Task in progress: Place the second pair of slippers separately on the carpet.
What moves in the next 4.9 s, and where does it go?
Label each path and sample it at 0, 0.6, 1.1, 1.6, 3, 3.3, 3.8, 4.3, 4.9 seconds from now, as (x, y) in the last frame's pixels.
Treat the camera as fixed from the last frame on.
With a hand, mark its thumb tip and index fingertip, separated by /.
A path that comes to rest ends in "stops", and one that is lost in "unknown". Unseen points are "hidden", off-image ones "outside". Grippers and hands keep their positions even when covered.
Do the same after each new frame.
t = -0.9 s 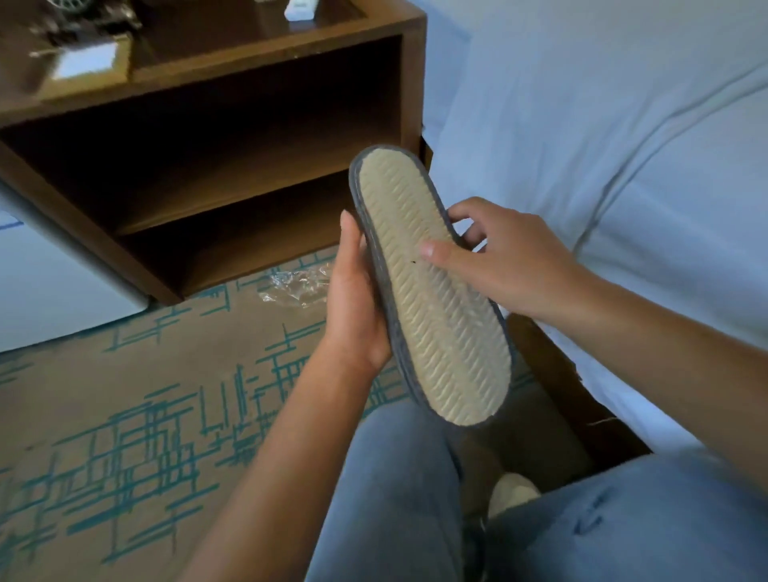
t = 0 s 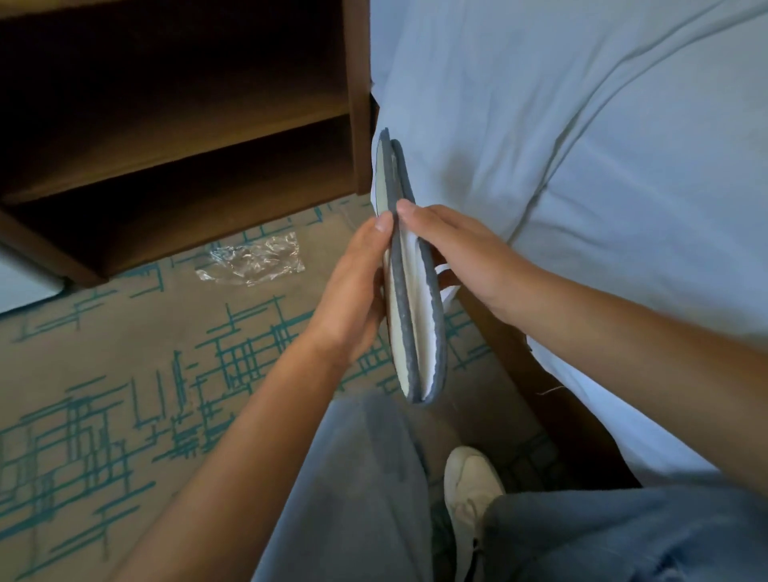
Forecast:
white slipper with gray trim: (394, 266) (393, 316) (343, 346) (338, 349) (378, 389) (394, 392) (391, 395) (396, 401) (394, 404)
white slipper with gray trim: (421, 271) (408, 323) (422, 376) (449, 408) (434, 425) (434, 431) (438, 424) (441, 428) (431, 429)
left hand: (395, 216)/(418, 225) (406, 297)/(400, 286) (357, 324)/(356, 329) (357, 329)/(357, 333) (373, 365)/(381, 352) (401, 386)/(389, 361) (384, 398)/(383, 369) (391, 402)/(402, 376) (400, 395)/(395, 368)
right hand: (401, 201)/(395, 231) (399, 322)/(399, 290) (435, 391)/(435, 388) (458, 414)/(458, 410) (450, 439)/(440, 407) (447, 432)/(448, 406) (450, 414)/(458, 380) (453, 462)/(476, 470) (434, 448)/(449, 461)

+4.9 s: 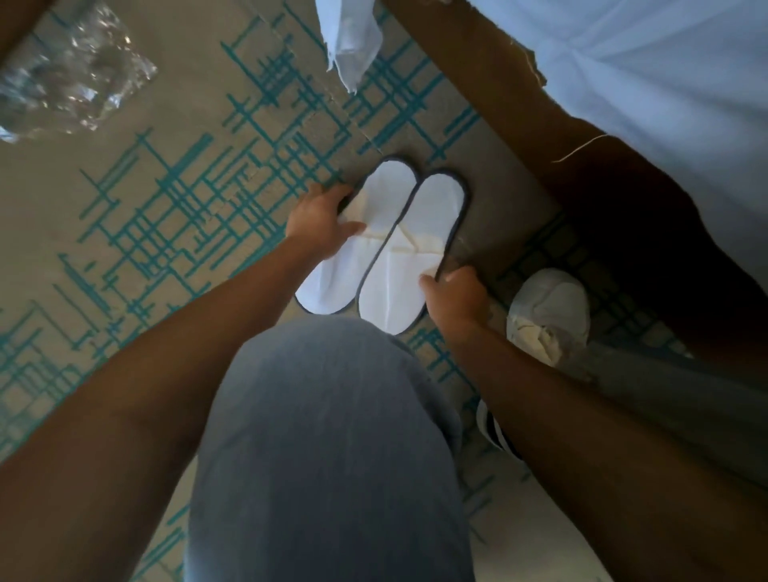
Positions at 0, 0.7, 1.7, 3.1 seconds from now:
white slipper with gray trim: (359, 236) (363, 240) (382, 230) (389, 240)
white slipper with gray trim: (413, 253) (406, 241) (428, 277) (432, 279)
left hand: (361, 223)/(346, 188) (376, 228)/(364, 203) (376, 206)/(374, 184) (394, 249)/(390, 205)
right hand: (419, 275)/(442, 282) (395, 261)/(435, 257) (419, 303)/(447, 299) (425, 307)/(484, 276)

